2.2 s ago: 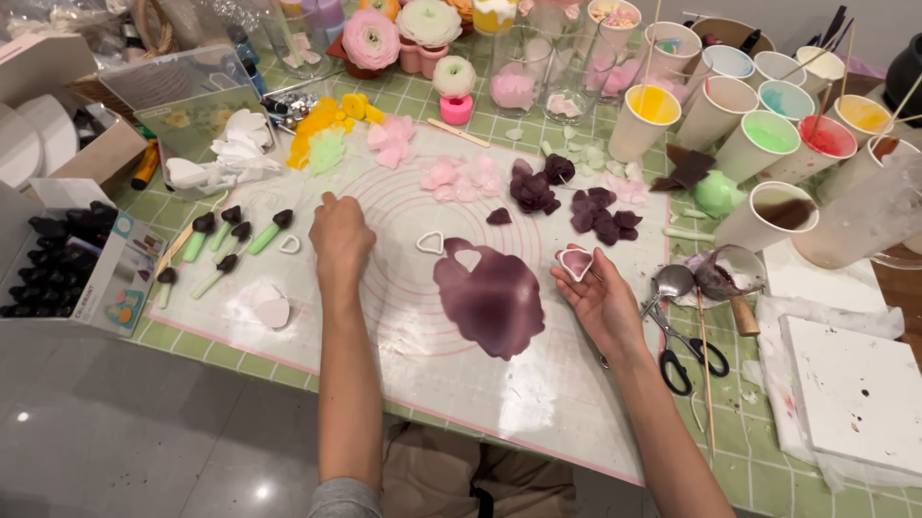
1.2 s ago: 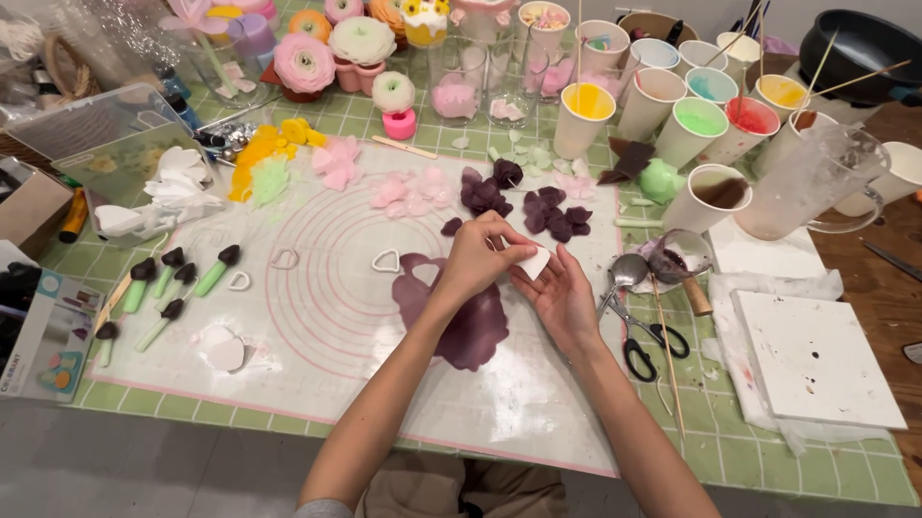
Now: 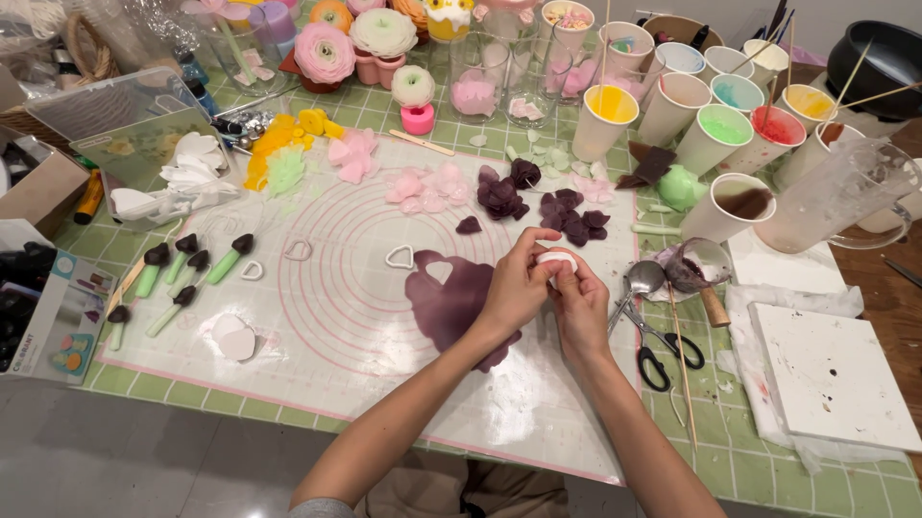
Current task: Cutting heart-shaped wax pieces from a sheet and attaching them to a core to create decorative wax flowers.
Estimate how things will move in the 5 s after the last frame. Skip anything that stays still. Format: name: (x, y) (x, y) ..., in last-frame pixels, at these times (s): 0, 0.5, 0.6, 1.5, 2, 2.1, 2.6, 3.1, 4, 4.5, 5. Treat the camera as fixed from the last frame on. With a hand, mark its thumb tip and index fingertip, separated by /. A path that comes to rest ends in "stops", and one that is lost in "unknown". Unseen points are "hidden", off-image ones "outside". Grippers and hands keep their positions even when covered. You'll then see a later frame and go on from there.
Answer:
white petal mold, concave half: (556, 265) (551, 264) (549, 259) (573, 262) (561, 271) (561, 271) (581, 256) (603, 270) (599, 275) stops
white petal mold, convex half: (556, 258) (552, 258) (550, 253) (550, 283) (548, 287) stops
purple heart-shaped wax petal: hidden hidden hidden (575, 259) (560, 268) (560, 269) (519, 238) (506, 231) (488, 222) (471, 224) (468, 201)
left hand: (560, 260)/(559, 236) (550, 261)/(544, 239) (550, 256)/(543, 233) (546, 268)/(550, 257) (553, 262)/(560, 250) (554, 262)/(559, 252) (515, 230)/(516, 225) (502, 219)/(509, 212) (494, 224)/(484, 222) (470, 220)/(461, 217) (470, 202)/(467, 200)
right hand: (565, 262)/(549, 250) (562, 263)/(543, 253) (566, 260)/(542, 249) (603, 253)/(573, 244) (583, 260)/(558, 263) (583, 260)/(558, 262) (611, 249)/(577, 243) (628, 254)/(599, 251) (617, 257)/(597, 256) (612, 258)/(594, 255) (610, 258)/(590, 255)

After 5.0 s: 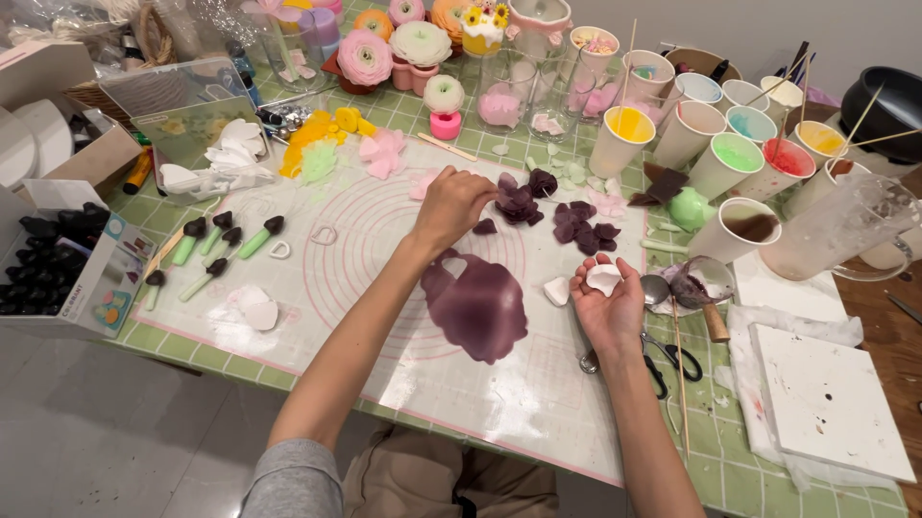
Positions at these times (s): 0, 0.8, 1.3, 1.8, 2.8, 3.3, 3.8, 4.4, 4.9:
white petal mold, concave half: (604, 279) (603, 278) (589, 280) (588, 288) (587, 285) (633, 285) (631, 282) (593, 286) hidden
white heart-shaped cutter: (419, 248) (419, 248) (419, 248) (419, 248) (419, 248) (419, 248) (425, 253) (433, 259) (479, 269)
purple heart-shaped wax petal: (491, 196) (486, 204) hidden hidden hidden (502, 223) stops
left hand: (493, 196)/(491, 194) (489, 204)/(493, 199) (536, 258)/(561, 240) (547, 273)/(561, 260) (547, 277)/(566, 265) (494, 217)/(502, 187) (437, 222)/(436, 209) (440, 278)/(438, 249) (482, 287)/(484, 259)
right hand: (620, 262)/(602, 258) (619, 260)/(602, 258) (560, 269)/(568, 246) (564, 274)/(566, 260) (561, 274)/(563, 267) (612, 258)/(615, 260) (613, 254)/(609, 254) (568, 265)/(569, 263) (516, 292)/(511, 272)

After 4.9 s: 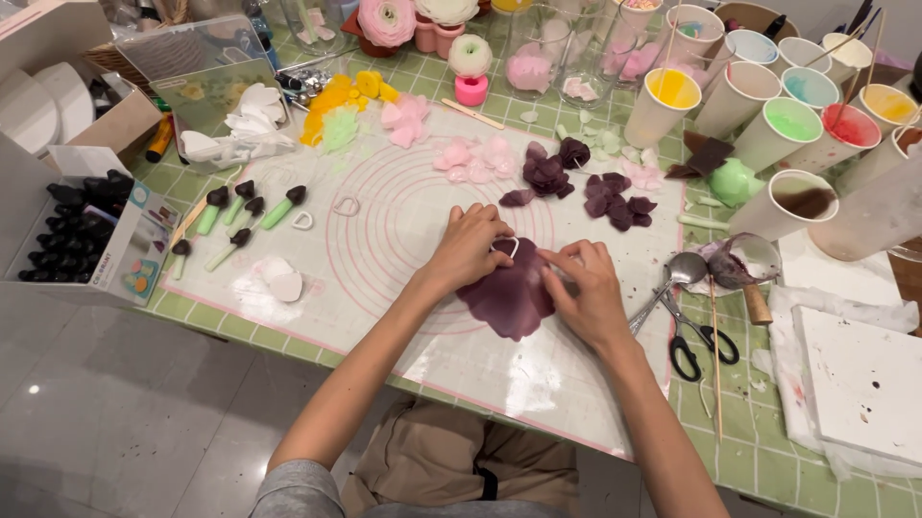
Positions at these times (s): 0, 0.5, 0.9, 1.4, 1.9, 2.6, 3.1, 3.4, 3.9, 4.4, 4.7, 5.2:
white petal mold, concave half: hidden hidden hidden hidden hidden (591, 289) (590, 294) (590, 275) (580, 246) (576, 261) (589, 260) (594, 261)
white heart-shaped cutter: (504, 248) (507, 249) (509, 248) (512, 248) (511, 254) (513, 263) (509, 264) (510, 259) (515, 256) (539, 217) (555, 231) (550, 232)
purple heart-shaped wax petal: hidden hidden hidden hidden hidden hidden hidden hidden hidden (542, 218) (555, 232) (552, 235)
left hand: (508, 266)/(510, 237) (512, 267)/(514, 238) (508, 262)/(512, 240) (509, 259)/(511, 239) (516, 267)/(509, 242) (519, 275)/(509, 253) (513, 268)/(502, 255) (511, 268)/(502, 257) (513, 270)/(515, 244) (539, 221)/(540, 208) (556, 235)/(558, 226) (552, 230)/(555, 229)
right hand: (544, 274)/(540, 252) (532, 276)/(522, 251) (530, 276)/(520, 252) (534, 276)/(522, 257) (537, 285)/(524, 258) (579, 284)/(577, 261) (602, 283)/(586, 266) (607, 265)/(587, 248) (596, 235)/(577, 222) (543, 254)/(563, 213) (557, 254)/(567, 223) (564, 251)/(566, 238)

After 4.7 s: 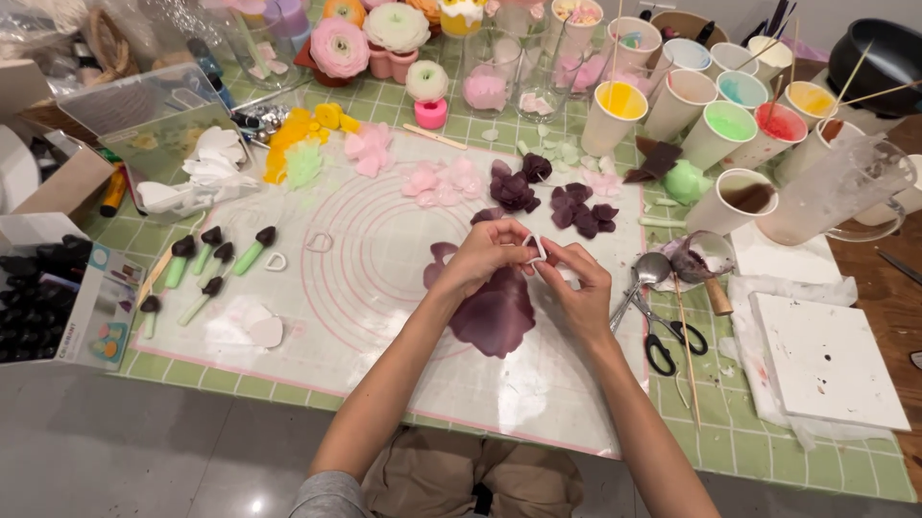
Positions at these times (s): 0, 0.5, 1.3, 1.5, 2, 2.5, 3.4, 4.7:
white petal mold, concave half: (568, 272) (572, 271) (583, 276) (575, 283) (573, 294) (565, 305) (571, 310) (593, 319)
white petal mold, convex half: (559, 299) (559, 299) (559, 299) hidden hidden hidden hidden (568, 282)
white heart-shaped cutter: (533, 249) (530, 249) (423, 256) (419, 254) (408, 250) stops
purple heart-shaped wax petal: (532, 248) (529, 249) (539, 254) (531, 264) (549, 289) (563, 307) (573, 311) (593, 317)
left hand: (532, 250)/(533, 240) (529, 245)/(531, 243) (425, 244)/(414, 235) (461, 237)/(458, 234) (544, 283)/(542, 282) (563, 301)/(556, 295) (572, 316)/(567, 304) (551, 293)/(581, 268)
right hand: (536, 269)/(543, 238) (543, 264)/(542, 251) (550, 265)/(546, 264) (543, 275)/(537, 275) (587, 284)/(552, 282) (582, 301)/(558, 297) (587, 303)/(561, 301) (618, 310)/(585, 297)

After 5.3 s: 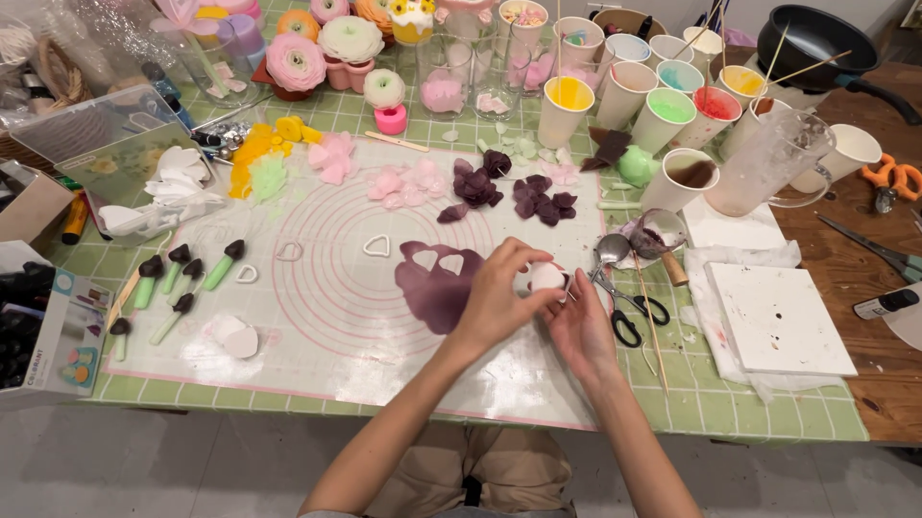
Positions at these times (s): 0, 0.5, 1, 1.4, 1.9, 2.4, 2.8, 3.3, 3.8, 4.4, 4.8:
white petal mold, concave half: (556, 289) (545, 293) (544, 284) (540, 282) (540, 280) (551, 275) (559, 285) (572, 279) (569, 290) (563, 294) (562, 298)
white petal mold, convex half: (546, 278) (544, 284) (542, 277) (539, 276) (539, 274) (548, 271) (552, 283) (529, 310) hidden hidden hidden
purple heart-shaped wax petal: hidden hidden hidden hidden hidden hidden hidden (572, 277) (567, 287) (561, 293) (561, 296)
left hand: (559, 296)/(547, 261) (566, 297)/(541, 272) (540, 284)/(530, 255) (538, 280)/(533, 271) (535, 276)/(534, 269) (547, 269)/(544, 263) (550, 272)/(544, 268) (532, 298)/(525, 295) (555, 287)/(564, 270) (551, 289)/(557, 273) (547, 287)/(544, 281)
right hand: (584, 274)/(559, 274) (578, 276)/(542, 267) (556, 282)/(536, 264) (549, 280)/(534, 268) (546, 276)/(535, 267) (562, 269)/(539, 258) (570, 281)/(547, 266) (597, 277)/(566, 263) (585, 285)/(564, 277) (587, 286)/(564, 269) (590, 281)/(556, 274)

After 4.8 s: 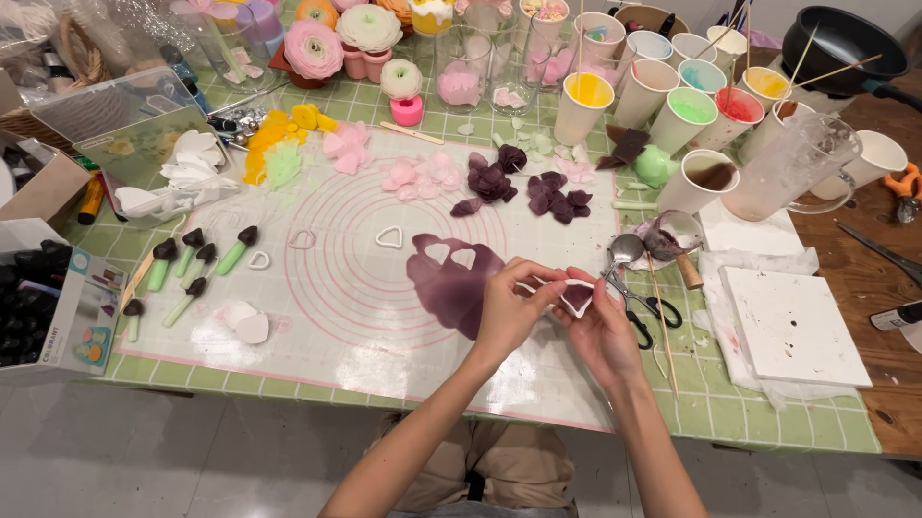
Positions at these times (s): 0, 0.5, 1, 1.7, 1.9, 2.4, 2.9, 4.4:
white petal mold, concave half: (576, 298) (567, 296) (567, 289) (569, 286) (568, 283) (578, 273) (583, 274) (590, 308)
purple heart-shaped wax petal: (576, 296) (567, 298) (565, 292) (567, 289) (565, 288) (574, 278) (578, 285) (561, 280)
left hand: (563, 287)/(560, 280) (551, 283)/(552, 278) (549, 287)/(548, 281) (554, 282)/(550, 278) (551, 279)/(550, 274) (575, 286)/(559, 271) (573, 288)/(566, 282) (554, 267)/(559, 260)
right hand: (606, 282)/(571, 273) (596, 286)/(568, 270) (592, 288)/(570, 262) (590, 290)/(575, 261) (589, 289)/(574, 259) (603, 281)/(586, 251) (610, 281)/(594, 251) (563, 297)/(561, 299)

